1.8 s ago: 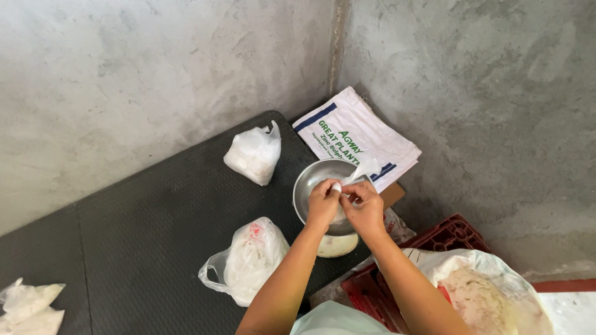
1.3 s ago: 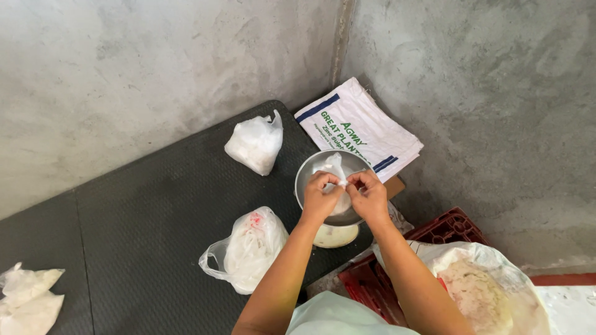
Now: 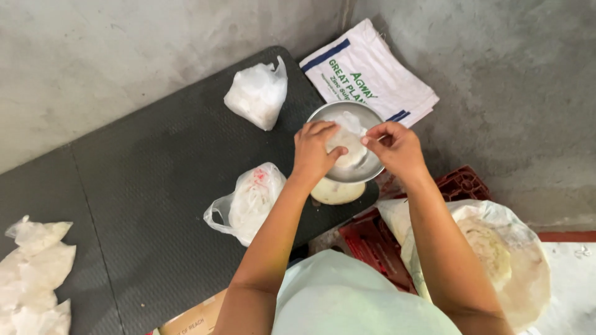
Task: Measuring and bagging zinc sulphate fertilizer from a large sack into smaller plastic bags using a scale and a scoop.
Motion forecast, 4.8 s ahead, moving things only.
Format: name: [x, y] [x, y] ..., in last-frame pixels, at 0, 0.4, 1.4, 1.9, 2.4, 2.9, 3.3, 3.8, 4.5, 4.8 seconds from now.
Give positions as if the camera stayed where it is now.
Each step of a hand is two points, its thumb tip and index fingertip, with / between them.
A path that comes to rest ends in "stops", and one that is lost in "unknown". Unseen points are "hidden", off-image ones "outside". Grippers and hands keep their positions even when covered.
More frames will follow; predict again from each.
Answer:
small knotted bag of white powder: [346, 145] [349, 146] [267, 212] outside outside outside [100, 312] [77, 298] [70, 308] [70, 308]
left hand: [345, 152]/[338, 128] [337, 160]/[328, 133] [249, 227]/[243, 229] outside outside outside [81, 331]/[80, 330] [57, 315]/[57, 312] [92, 331]/[80, 323] outside/[112, 326]
right hand: [364, 140]/[368, 138] [368, 148]/[377, 129] [278, 198]/[278, 193] [163, 315]/[164, 311] outside [93, 325]/[91, 321] [102, 300]/[101, 297] [84, 288]/[72, 283] [110, 322]/[87, 312] [143, 331]/[124, 312]

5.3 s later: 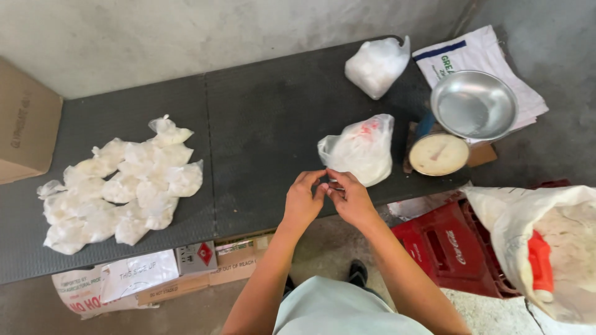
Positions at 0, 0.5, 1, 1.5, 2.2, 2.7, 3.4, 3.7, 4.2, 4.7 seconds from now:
thin translucent plastic bag: hidden hidden hidden [370, 132] [390, 167] [400, 144] [443, 174] [438, 178] [414, 181] [435, 187]
left hand: [325, 185]/[324, 172] [362, 152]/[363, 141] [356, 148]/[355, 143] [370, 120]/[377, 116] [394, 135]/[397, 127] [427, 149]/[432, 139] [434, 178]/[424, 165] [397, 171]/[399, 170] [388, 145]/[388, 146] [408, 161]/[410, 158]
right hand: [330, 192]/[328, 172] [383, 171]/[380, 150] [402, 157]/[401, 140] [374, 139]/[385, 111] [411, 153]/[412, 150] [413, 169]/[435, 140] [474, 169]/[468, 161] [504, 178]/[496, 173] [450, 197]/[449, 184] [492, 182]/[490, 170]

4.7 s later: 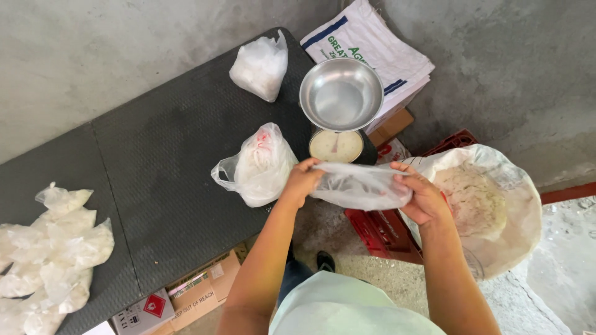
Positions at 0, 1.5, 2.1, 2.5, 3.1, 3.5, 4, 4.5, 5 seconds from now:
thin translucent plastic bag: [359, 186] [347, 94] [349, 101] [352, 100] [337, 109] stops
red plastic scoop: [444, 198] [444, 198] [444, 198] [444, 198] [444, 198] [444, 198] [450, 227] [467, 254] [482, 224]
left hand: [323, 172]/[325, 167] [305, 88]/[311, 75] [312, 107]/[321, 79] [335, 115]/[334, 85] [356, 118]/[367, 86] [401, 137]/[416, 113] [443, 190]/[449, 170] [446, 204]/[452, 174] [425, 192]/[449, 169]
right hand: [399, 178]/[395, 165] [393, 100]/[374, 77] [388, 101]/[372, 74] [380, 105]/[368, 77] [367, 121]/[371, 90] [404, 146]/[417, 118] [447, 247]/[458, 230] [475, 269]/[481, 268] [471, 233]/[472, 231]

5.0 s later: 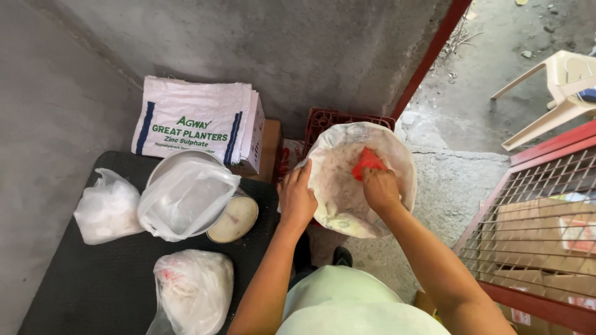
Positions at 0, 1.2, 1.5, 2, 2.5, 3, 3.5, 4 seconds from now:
red plastic scoop: [369, 165] [354, 171] [349, 185] [341, 185] [351, 185] [356, 184] [277, 205] [190, 192]
left hand: [310, 191]/[308, 161] [306, 193]/[305, 161] [304, 192]/[304, 162] [305, 193]/[304, 162] [308, 185]/[299, 160] [303, 176]/[295, 157] [196, 231]/[177, 217] [176, 222]/[160, 205]
right hand: [368, 178]/[368, 176] [362, 186]/[358, 183] [360, 193]/[360, 188] [349, 191]/[351, 185] [363, 193]/[368, 186] [375, 197]/[379, 193] [294, 214]/[298, 205] [194, 193]/[190, 187]

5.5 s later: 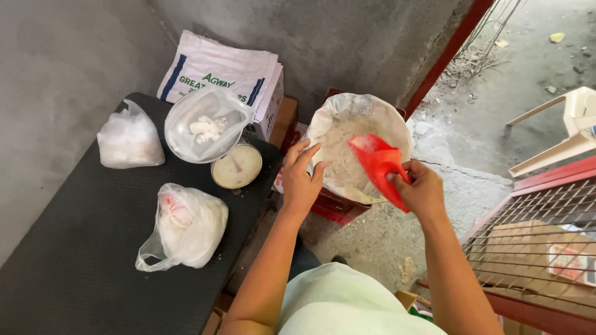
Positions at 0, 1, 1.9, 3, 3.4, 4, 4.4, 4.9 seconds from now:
red plastic scoop: [381, 167] [340, 169] [350, 159] [333, 164] [346, 164] [348, 181] [278, 169] [194, 134]
left hand: [324, 164]/[318, 145] [307, 161]/[299, 128] [309, 162]/[302, 129] [304, 164]/[303, 133] [315, 160]/[309, 132] [308, 177]/[297, 149] [232, 175]/[213, 151] [198, 169]/[174, 149]
right hand: [391, 175]/[398, 173] [345, 176]/[352, 171] [358, 167]/[363, 167] [341, 170]/[345, 165] [356, 171]/[363, 167] [364, 192]/[370, 188] [297, 177]/[302, 172] [204, 129]/[203, 126]

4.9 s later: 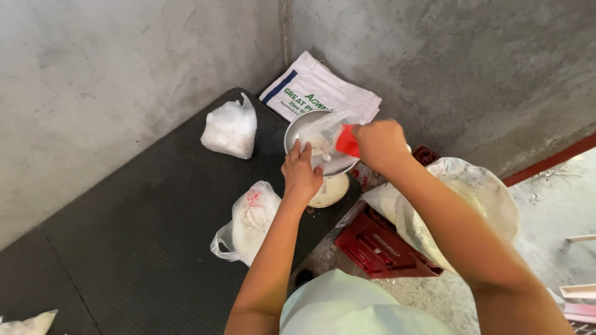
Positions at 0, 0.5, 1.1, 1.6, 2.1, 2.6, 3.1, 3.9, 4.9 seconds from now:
red plastic scoop: [348, 140] [352, 132] [475, 217] [520, 256] [466, 233] [443, 218] [439, 220] [479, 241] [424, 202]
left hand: [320, 169]/[308, 144] [320, 162]/[308, 138] [414, 209]/[414, 185] [463, 235]/[467, 210] [444, 216]/[445, 184] [428, 207]/[436, 182] [425, 207]/[432, 184] [456, 232]/[464, 206] [374, 204]/[371, 175]
right hand: [360, 140]/[359, 136] [371, 139]/[371, 133] [491, 224]/[492, 226] [531, 271]/[541, 270] [476, 246]/[475, 244] [453, 234]/[454, 228] [444, 228]/[449, 225] [488, 254]/[495, 253] [442, 213]/[446, 209]

